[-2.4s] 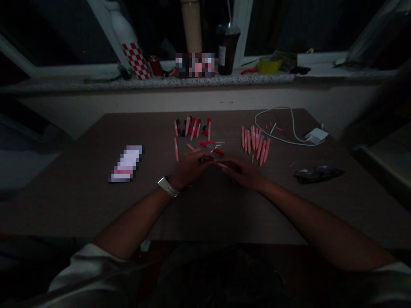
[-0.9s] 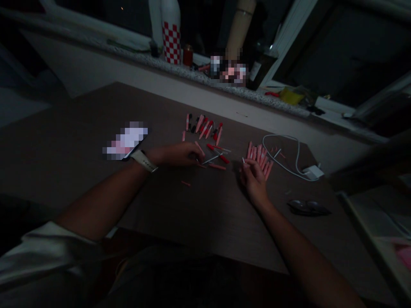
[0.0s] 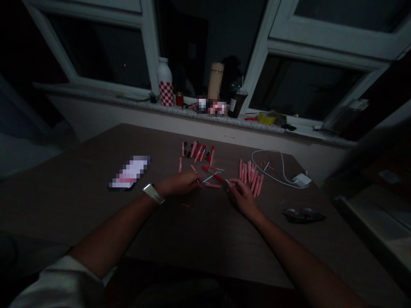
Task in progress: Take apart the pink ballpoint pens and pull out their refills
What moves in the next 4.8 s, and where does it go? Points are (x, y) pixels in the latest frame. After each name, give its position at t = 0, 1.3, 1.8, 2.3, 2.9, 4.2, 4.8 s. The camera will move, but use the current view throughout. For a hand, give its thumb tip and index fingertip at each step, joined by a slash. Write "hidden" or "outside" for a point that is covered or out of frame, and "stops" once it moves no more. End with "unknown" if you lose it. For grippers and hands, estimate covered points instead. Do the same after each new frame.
pink ballpoint pen: (200, 182) (215, 186) (215, 186) stops
left hand: (200, 185)/(201, 186) (211, 188)/(213, 187) (212, 188)/(214, 186) (212, 189)/(214, 187) (217, 187)/(217, 185) stops

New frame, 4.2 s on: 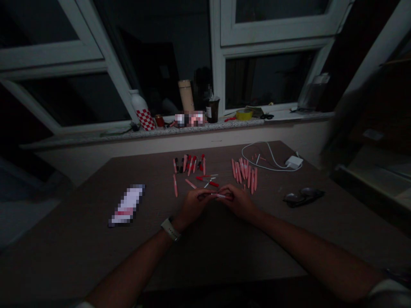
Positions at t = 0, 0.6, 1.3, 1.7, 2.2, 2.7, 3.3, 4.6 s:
right hand: (218, 200)/(217, 193) (217, 199)/(218, 193) (222, 189)/(219, 194) (229, 182)/(223, 189) (218, 197)/(220, 194) (219, 194)/(220, 194) (216, 198)/(219, 197) (218, 197)/(224, 202)

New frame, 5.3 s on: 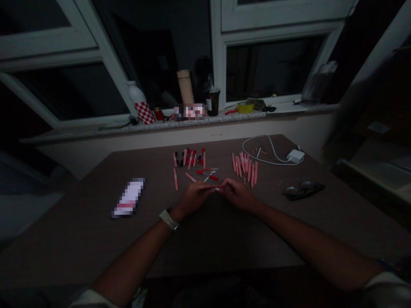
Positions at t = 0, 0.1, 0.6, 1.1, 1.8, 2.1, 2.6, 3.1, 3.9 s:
pink ballpoint pen: (215, 188) (215, 188) (212, 188) (191, 185) (174, 173) (175, 174) (197, 182) (192, 182) hidden
short pink pen barrel piece: (191, 177) (191, 177) (191, 177) (191, 177) (190, 177) (201, 168) (228, 173) (226, 174) (225, 180)
left hand: (214, 191)/(218, 187) (214, 191)/(217, 187) (213, 189)/(216, 186) (193, 185)/(196, 182) (172, 177)/(175, 174) (173, 178)/(178, 177) (190, 186)/(192, 183) (188, 185)/(190, 183) unknown
right hand: (218, 190)/(221, 191) (217, 190)/(219, 191) (216, 191)/(220, 187) (204, 178)/(206, 179) (190, 181)/(193, 179) (199, 172)/(200, 170) (222, 175)/(226, 172) (222, 176)/(226, 173) (217, 183)/(220, 180)

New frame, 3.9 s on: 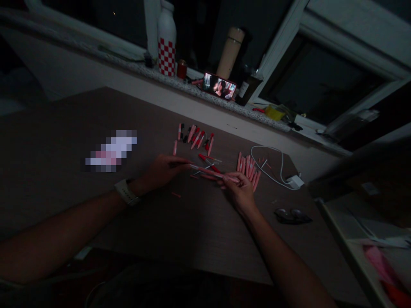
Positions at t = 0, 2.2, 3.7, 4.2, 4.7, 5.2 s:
short pink pen barrel piece: (230, 178) (218, 178) (222, 180) (221, 177) hidden hidden
pink ballpoint pen: hidden hidden (240, 160) (241, 149) (214, 176) (219, 178)
right hand: (223, 178)/(226, 177) (221, 180)/(223, 182) (221, 179)/(222, 178) (232, 172)/(230, 172) (228, 174)/(223, 183) (225, 177)/(220, 181)

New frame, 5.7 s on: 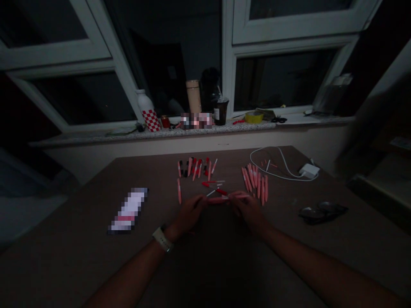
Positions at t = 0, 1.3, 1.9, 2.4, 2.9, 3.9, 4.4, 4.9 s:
pink ballpoint pen: (225, 198) (228, 201) (229, 199) (239, 194) (237, 196) (235, 199) stops
left hand: (207, 198)/(208, 206) (212, 204)/(215, 203) (208, 206)/(214, 202) (206, 203)/(205, 205) (209, 208)/(210, 208) stops
right hand: (228, 195)/(229, 200) (225, 201)/(225, 201) (225, 199)/(224, 202) (230, 194)/(231, 200) (230, 202)/(234, 188) (233, 199)/(236, 202) (230, 203)/(232, 201) (230, 201)/(230, 198)

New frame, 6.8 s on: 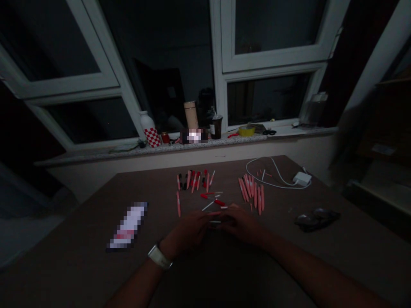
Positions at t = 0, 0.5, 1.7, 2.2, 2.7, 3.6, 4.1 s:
thin white pen refill: (215, 222) (215, 216) (221, 213) (222, 213) (219, 217) (218, 218) (219, 221)
left hand: (207, 225)/(217, 217) (208, 220)/(212, 218) (204, 221)/(211, 219) (204, 222)/(208, 220) (206, 226)/(209, 225) (209, 226)/(209, 223) (201, 228)/(203, 230)
right hand: (220, 228)/(215, 218) (224, 216)/(221, 219) (233, 207)/(232, 212) (233, 208)/(233, 213) (230, 212)/(230, 216) (229, 215)/(229, 217) (227, 209)/(228, 211)

